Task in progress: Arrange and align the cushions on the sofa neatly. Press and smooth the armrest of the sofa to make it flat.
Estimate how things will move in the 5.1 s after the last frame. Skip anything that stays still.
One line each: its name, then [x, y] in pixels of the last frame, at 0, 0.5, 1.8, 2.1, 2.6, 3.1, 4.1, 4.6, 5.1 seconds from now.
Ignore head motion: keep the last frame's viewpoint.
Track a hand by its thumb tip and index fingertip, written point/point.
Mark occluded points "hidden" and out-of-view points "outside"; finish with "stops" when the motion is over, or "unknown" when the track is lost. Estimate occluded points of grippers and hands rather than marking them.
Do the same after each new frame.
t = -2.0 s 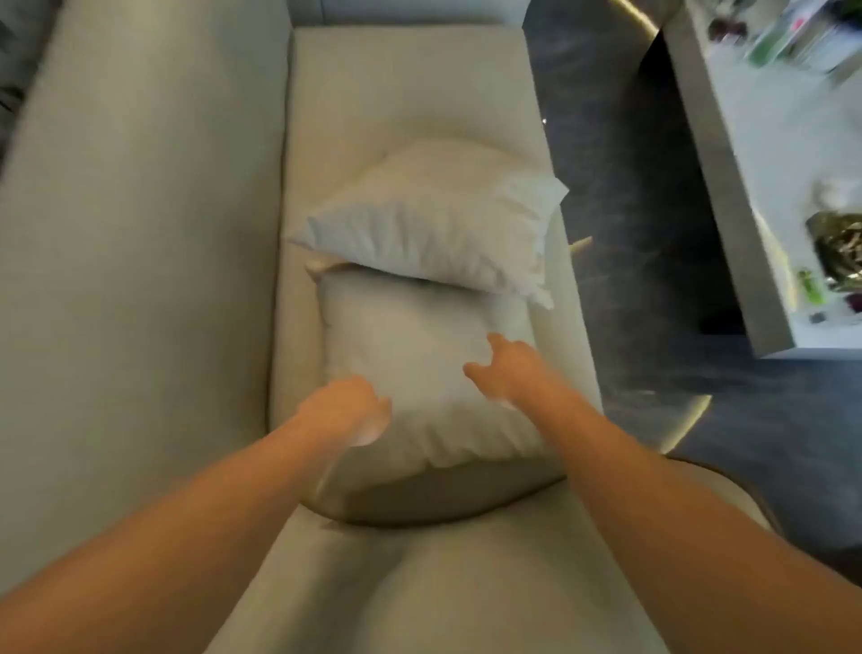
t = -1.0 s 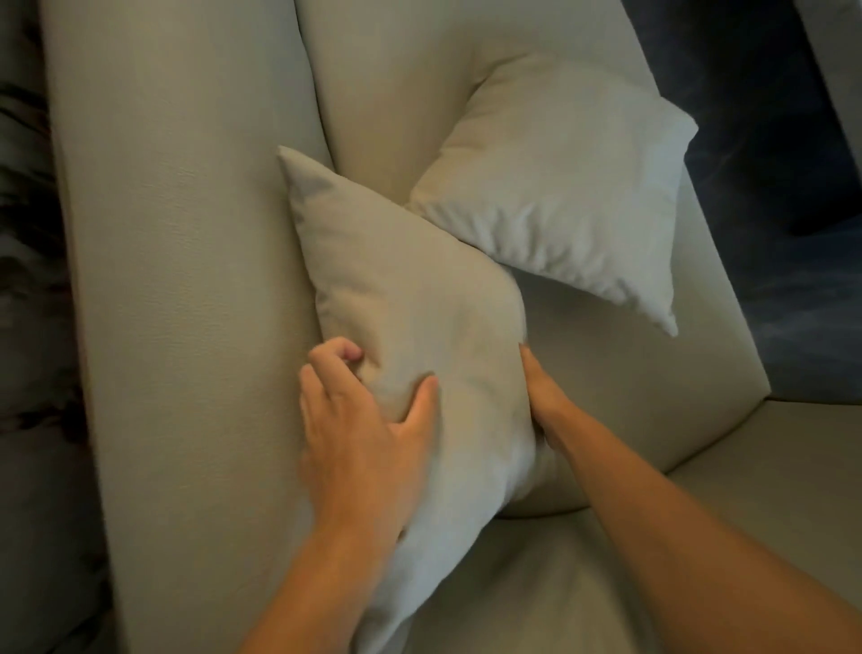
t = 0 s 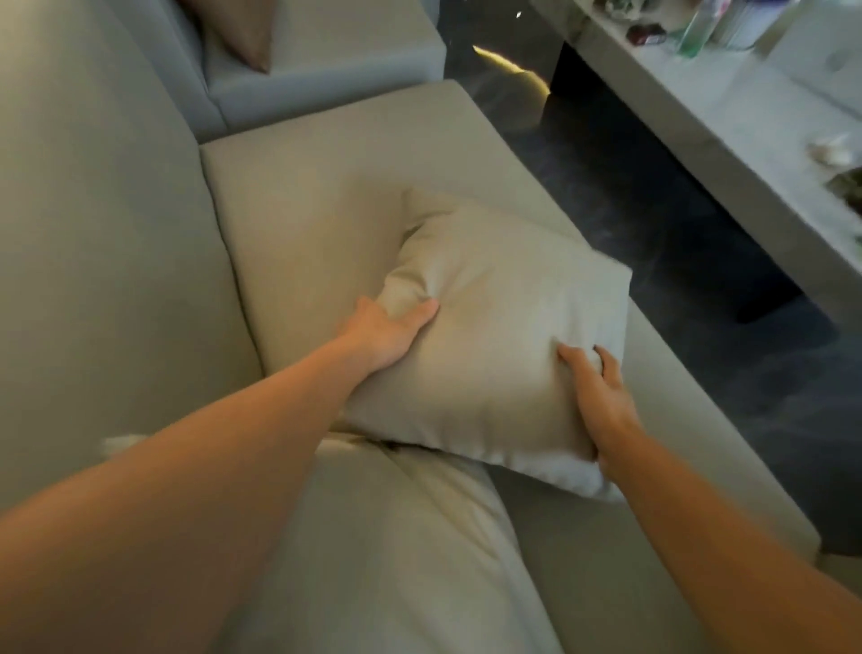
light grey square cushion: [498, 337] [218, 143] [179, 160] stops
curved beige sofa section: [350, 405] [350, 405] [350, 405] [350, 405] [517, 503] [493, 477] [432, 400] [440, 394] [437, 405]
left hand: [436, 297]/[370, 308] [160, 114]/[104, 93] outside unknown
right hand: [564, 342]/[590, 339] [285, 166]/[307, 193] outside outside unknown

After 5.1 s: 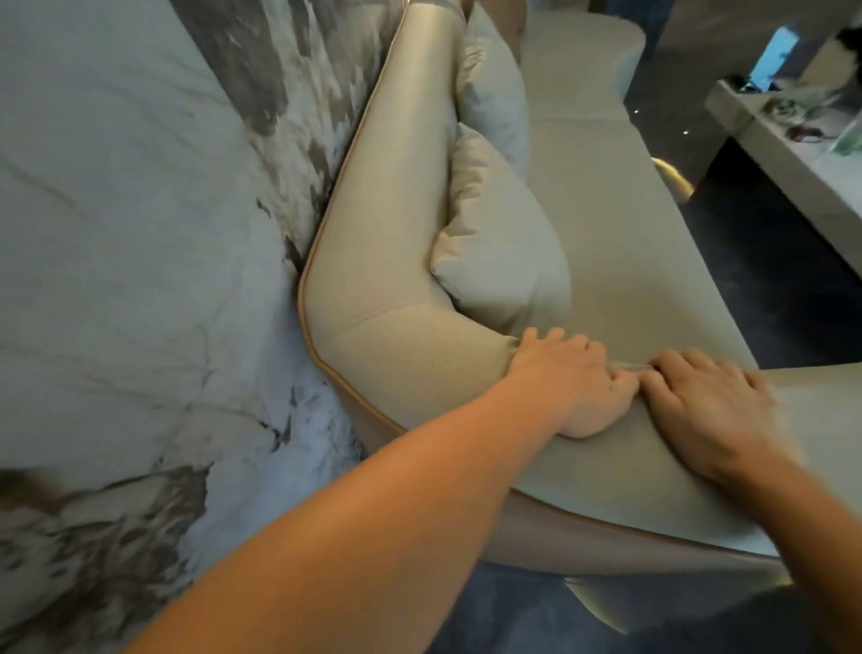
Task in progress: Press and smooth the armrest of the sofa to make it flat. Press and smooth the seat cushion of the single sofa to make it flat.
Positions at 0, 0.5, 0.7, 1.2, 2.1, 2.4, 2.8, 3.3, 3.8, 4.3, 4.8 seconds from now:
curved beige sofa section: [572, 310] [604, 317] [632, 326] outside stops
left hand: [621, 369]/[583, 358] [598, 372]/[562, 371] [623, 410]/[585, 368] outside unknown
right hand: [643, 371]/[644, 387] [633, 389]/[622, 373] [669, 453]/[647, 387] outside unknown

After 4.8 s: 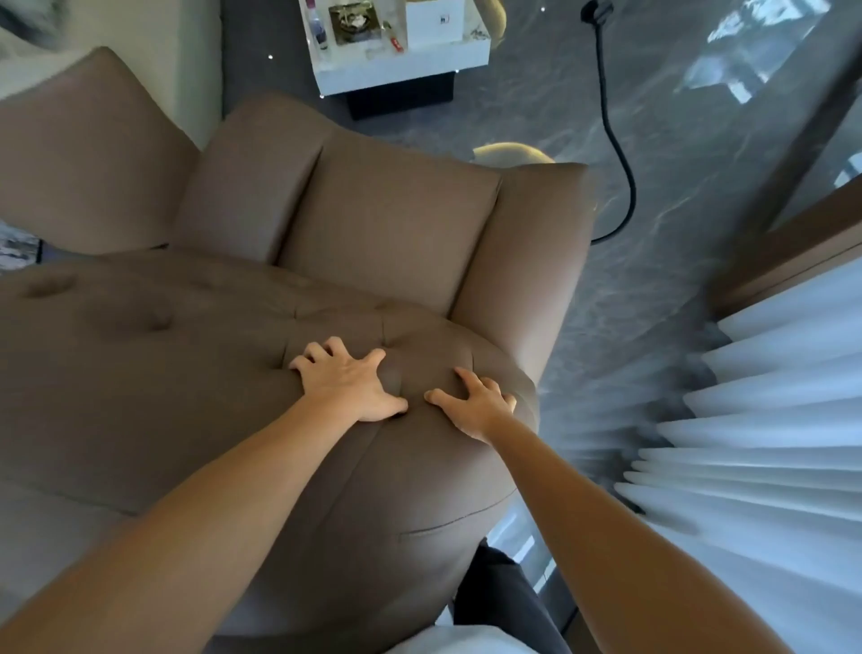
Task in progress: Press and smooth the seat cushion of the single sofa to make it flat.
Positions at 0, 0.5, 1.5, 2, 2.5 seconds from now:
brown leather armchair: [310, 337] [343, 344] [323, 427] [294, 442] [328, 410]
left hand: [410, 405]/[380, 353] [464, 379]/[433, 346] [272, 445]/[265, 390] [276, 476]/[264, 412] [332, 428]/[309, 383]
right hand: [423, 390]/[453, 368] [491, 360]/[515, 349] [368, 452]/[390, 399] [408, 461]/[423, 411] [451, 410]/[461, 365]

